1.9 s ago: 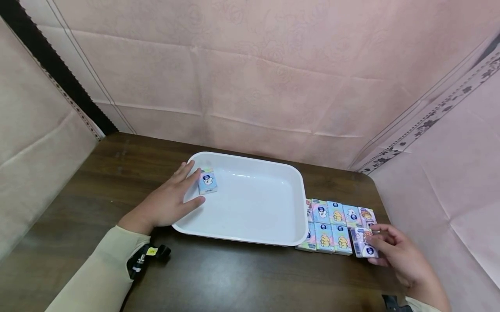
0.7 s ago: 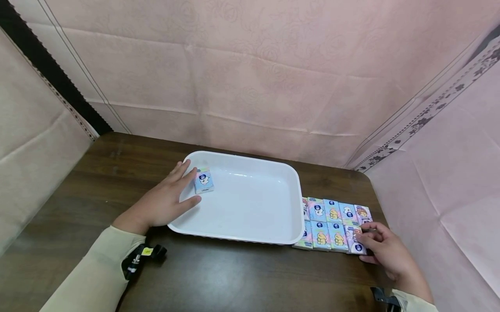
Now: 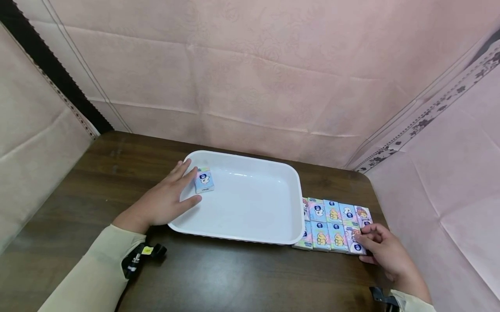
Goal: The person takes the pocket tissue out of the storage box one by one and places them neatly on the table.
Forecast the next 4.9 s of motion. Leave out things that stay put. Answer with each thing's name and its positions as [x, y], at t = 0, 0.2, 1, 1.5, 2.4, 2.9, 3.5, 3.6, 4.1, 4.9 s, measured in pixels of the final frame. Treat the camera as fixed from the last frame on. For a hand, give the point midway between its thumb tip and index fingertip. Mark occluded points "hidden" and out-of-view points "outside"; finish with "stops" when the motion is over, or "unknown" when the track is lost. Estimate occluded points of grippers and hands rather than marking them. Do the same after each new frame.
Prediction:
right hand: [356, 234] [356, 233] [363, 229] [353, 219] [285, 192] [251, 190] [217, 178] [214, 176] [206, 173] [202, 178]

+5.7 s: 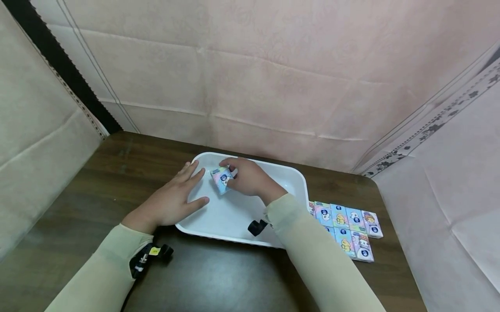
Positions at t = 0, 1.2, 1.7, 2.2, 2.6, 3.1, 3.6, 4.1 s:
blue pocket tissue pack: [222, 179] [268, 194] [303, 213] [333, 227] [357, 236] [377, 240] [381, 244] [380, 247]
right hand: [222, 174] [269, 189] [306, 207] [337, 217] [361, 226] [381, 230] [385, 232] [384, 236]

